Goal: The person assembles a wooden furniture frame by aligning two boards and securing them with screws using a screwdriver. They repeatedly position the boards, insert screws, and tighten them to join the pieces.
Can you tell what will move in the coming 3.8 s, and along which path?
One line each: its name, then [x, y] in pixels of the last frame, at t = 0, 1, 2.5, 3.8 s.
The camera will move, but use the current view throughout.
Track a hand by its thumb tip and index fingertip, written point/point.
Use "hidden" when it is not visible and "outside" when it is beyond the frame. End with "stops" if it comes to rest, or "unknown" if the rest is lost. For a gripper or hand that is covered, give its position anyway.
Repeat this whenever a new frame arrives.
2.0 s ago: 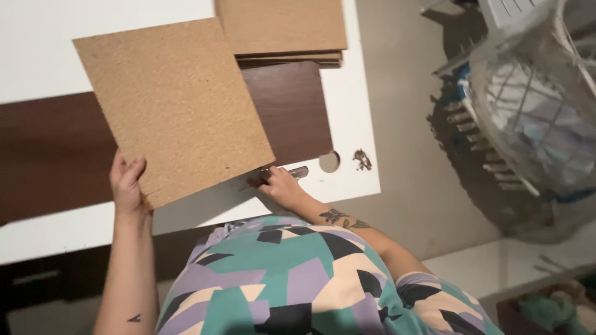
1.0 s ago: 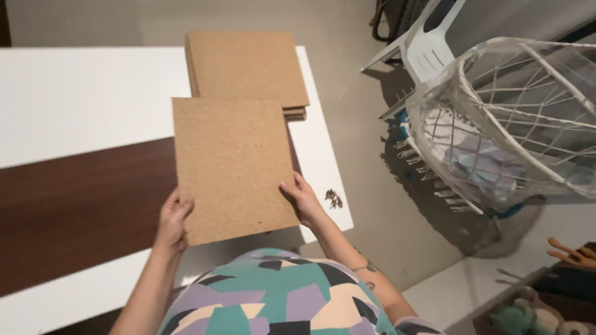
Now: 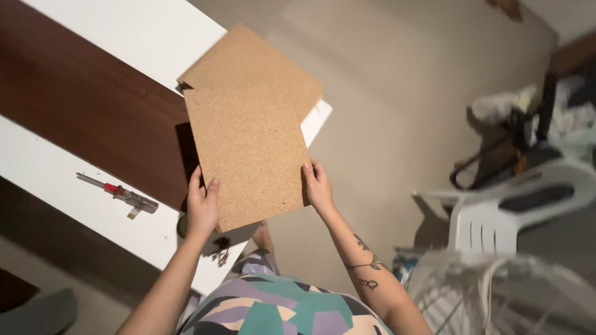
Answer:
small chipboard panel with dark brown face: [250, 154] [257, 124] [331, 44] [331, 44]
long dark brown board: [84, 102] [84, 102] [84, 102] [141, 41]
red-collared screwdriver: [119, 193] [119, 193] [119, 193] [257, 89]
left hand: [215, 179]/[206, 164] [245, 142]/[217, 143] [251, 172]/[261, 174] [225, 77]/[230, 54]
right hand: [306, 164]/[304, 161] [296, 120]/[308, 107] [298, 145]/[298, 131] [251, 137]/[254, 149]

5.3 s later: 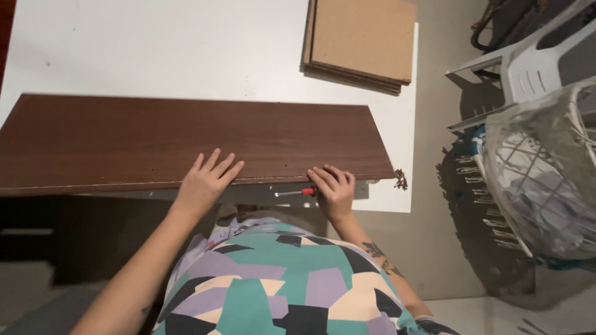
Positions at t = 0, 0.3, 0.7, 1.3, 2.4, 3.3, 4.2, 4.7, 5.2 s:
small chipboard panel with dark brown face: [363, 37] [363, 37] [363, 37] [363, 37] [363, 37] [419, 95] hidden hidden [339, 198]
long dark brown board: [191, 142] [188, 137] [194, 132] [185, 141] [152, 146] stops
red-collared screwdriver: [305, 192] [294, 192] [295, 188] [302, 187] [362, 131] [385, 135] [378, 140] [345, 146] [356, 153]
left hand: [222, 178]/[241, 160] [217, 182]/[243, 170] [233, 190]/[244, 167] [242, 191]/[243, 163] [278, 127]/[273, 117] [246, 107]/[246, 107] [253, 177]/[266, 154] [255, 184]/[268, 174] [227, 126]/[221, 115]
right hand: [315, 181]/[310, 171] [304, 186]/[299, 176] [305, 189]/[302, 180] [306, 200]/[306, 183] [353, 144]/[362, 127] [364, 137]/[362, 130] [365, 134]/[350, 123] [325, 157]/[317, 144] [330, 168]/[337, 135]

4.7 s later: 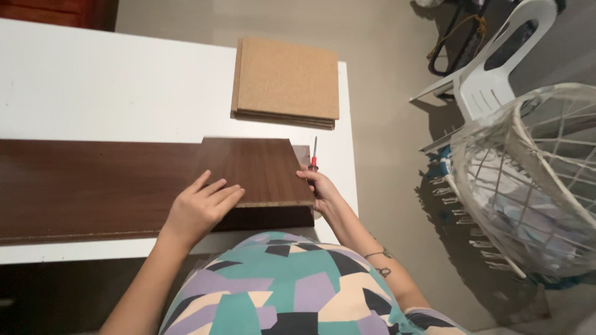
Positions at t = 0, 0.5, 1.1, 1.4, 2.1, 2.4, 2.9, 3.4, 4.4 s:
small chipboard panel with dark brown face: [253, 171] [250, 152] [262, 164] [272, 164] [304, 107] [291, 107] [285, 111] [283, 97] [270, 87]
long dark brown board: [116, 190] [116, 190] [116, 190] [116, 190] [116, 190] [116, 190] [116, 190] [160, 156] [147, 156]
red-collared screwdriver: [314, 160] [324, 165] [333, 168] [335, 158] [323, 193] [317, 191] [318, 191] stops
left hand: [229, 199]/[240, 188] [204, 155]/[200, 148] [224, 180]/[218, 174] [247, 182]/[242, 170] [268, 169]/[266, 174] [266, 167]/[267, 188] [279, 161]/[275, 185] [276, 195]/[266, 155] [250, 203]/[243, 160]
right hand: [297, 172]/[290, 163] [302, 181]/[306, 153] [318, 168]/[318, 176] [321, 160]/[322, 163] [313, 197]/[314, 196] [306, 199]/[312, 200] [299, 195]/[308, 179] [309, 184]/[313, 171] [316, 178]/[321, 169]

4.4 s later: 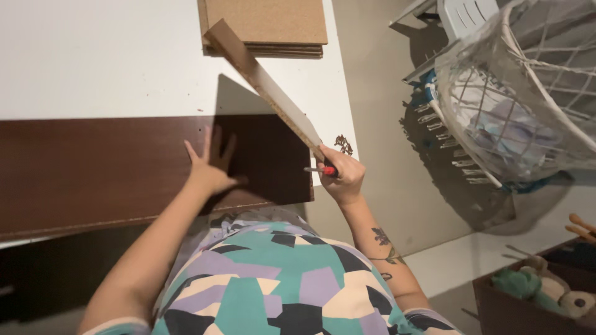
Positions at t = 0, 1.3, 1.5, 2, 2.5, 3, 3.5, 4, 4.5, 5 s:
small chipboard panel with dark brown face: [268, 93] [302, 75] [301, 80] [296, 97] [299, 85] [302, 85] [301, 87] [320, 80] [320, 77] [291, 74]
long dark brown board: [116, 171] [111, 178] [114, 187] [109, 193] [108, 173] [102, 181] [105, 193] [155, 196] [174, 187] [211, 193]
red-collared screwdriver: [326, 170] [347, 130] [342, 127] [335, 129] [321, 119] [328, 112] [325, 119] [355, 103] [371, 160] [362, 168]
left hand: [246, 182]/[231, 136] [234, 180]/[242, 174] [236, 183]/[250, 170] [232, 189]/[255, 160] [201, 178]/[198, 155] [195, 183]/[184, 173] [280, 182]/[304, 121] [337, 173]/[346, 115] [341, 163]/[338, 126] [291, 117]/[305, 119]
right hand: [318, 158]/[322, 148] [331, 131]/[339, 132] [328, 133]/[339, 137] [326, 138]/[335, 141] [323, 130]/[329, 122] [328, 122]/[335, 123] [323, 122]/[330, 119] [349, 115]/[352, 104] [348, 165]/[347, 154] [341, 168]/[339, 164]

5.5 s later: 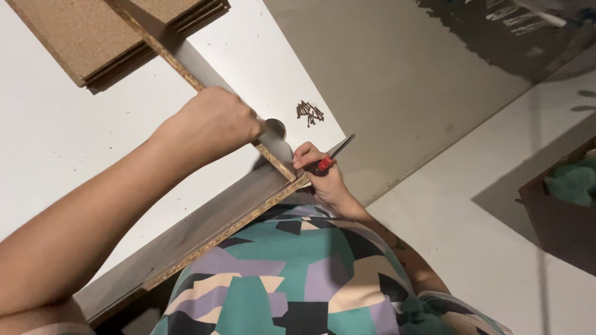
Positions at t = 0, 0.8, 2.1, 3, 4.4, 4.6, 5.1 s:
small chipboard panel with dark brown face: [200, 82] [227, 78] [232, 73] [243, 84] [232, 77] [233, 77] [211, 59]
long dark brown board: [172, 253] [176, 241] [183, 234] [190, 223] [182, 235] [182, 235] [165, 233]
red-collared screwdriver: [327, 162] [327, 153] [329, 147] [322, 178] [317, 186] [314, 185] [308, 147]
stack of chipboard panels: [107, 30] [107, 30] [107, 30] outside outside outside [137, 4]
left hand: [238, 128]/[237, 132] [287, 146]/[288, 147] [312, 195]/[310, 160] [190, 46]/outside [196, 21]/[200, 9] [195, 18]/[193, 2] [271, 149]/[278, 134]
right hand: [295, 174]/[298, 170] [299, 163]/[302, 152] [310, 160]/[310, 132] [294, 188]/[301, 153] [289, 197]/[294, 160] [286, 194]/[290, 160] [295, 158]/[292, 140]

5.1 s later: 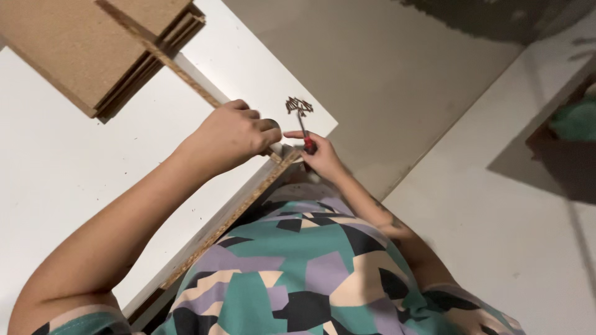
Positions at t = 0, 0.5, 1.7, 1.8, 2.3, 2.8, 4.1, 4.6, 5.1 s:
small chipboard panel with dark brown face: [191, 82] [181, 80] [185, 84] [187, 82] [189, 71] [184, 68] [197, 80] [189, 74] [188, 73]
long dark brown board: [191, 253] [191, 255] [193, 256] [190, 256] [197, 250] stops
red-collared screwdriver: [307, 141] [286, 146] [281, 148] [282, 147] [282, 143] [285, 147] [302, 139] [320, 107] [309, 102]
left hand: [268, 153]/[271, 136] [266, 149]/[275, 147] [262, 153]/[279, 152] [265, 152]/[279, 151] [259, 158]/[277, 153] [278, 155]/[287, 159] [285, 152]/[281, 146] [288, 154]/[279, 152] [290, 154]/[279, 152]
right hand: [297, 155]/[291, 138] [288, 155]/[284, 140] [294, 154]/[275, 140] [292, 151]/[275, 136] [278, 151]/[276, 132] [281, 155]/[274, 136] [283, 152]/[282, 139] [308, 118]/[314, 112] [301, 110]/[305, 106]

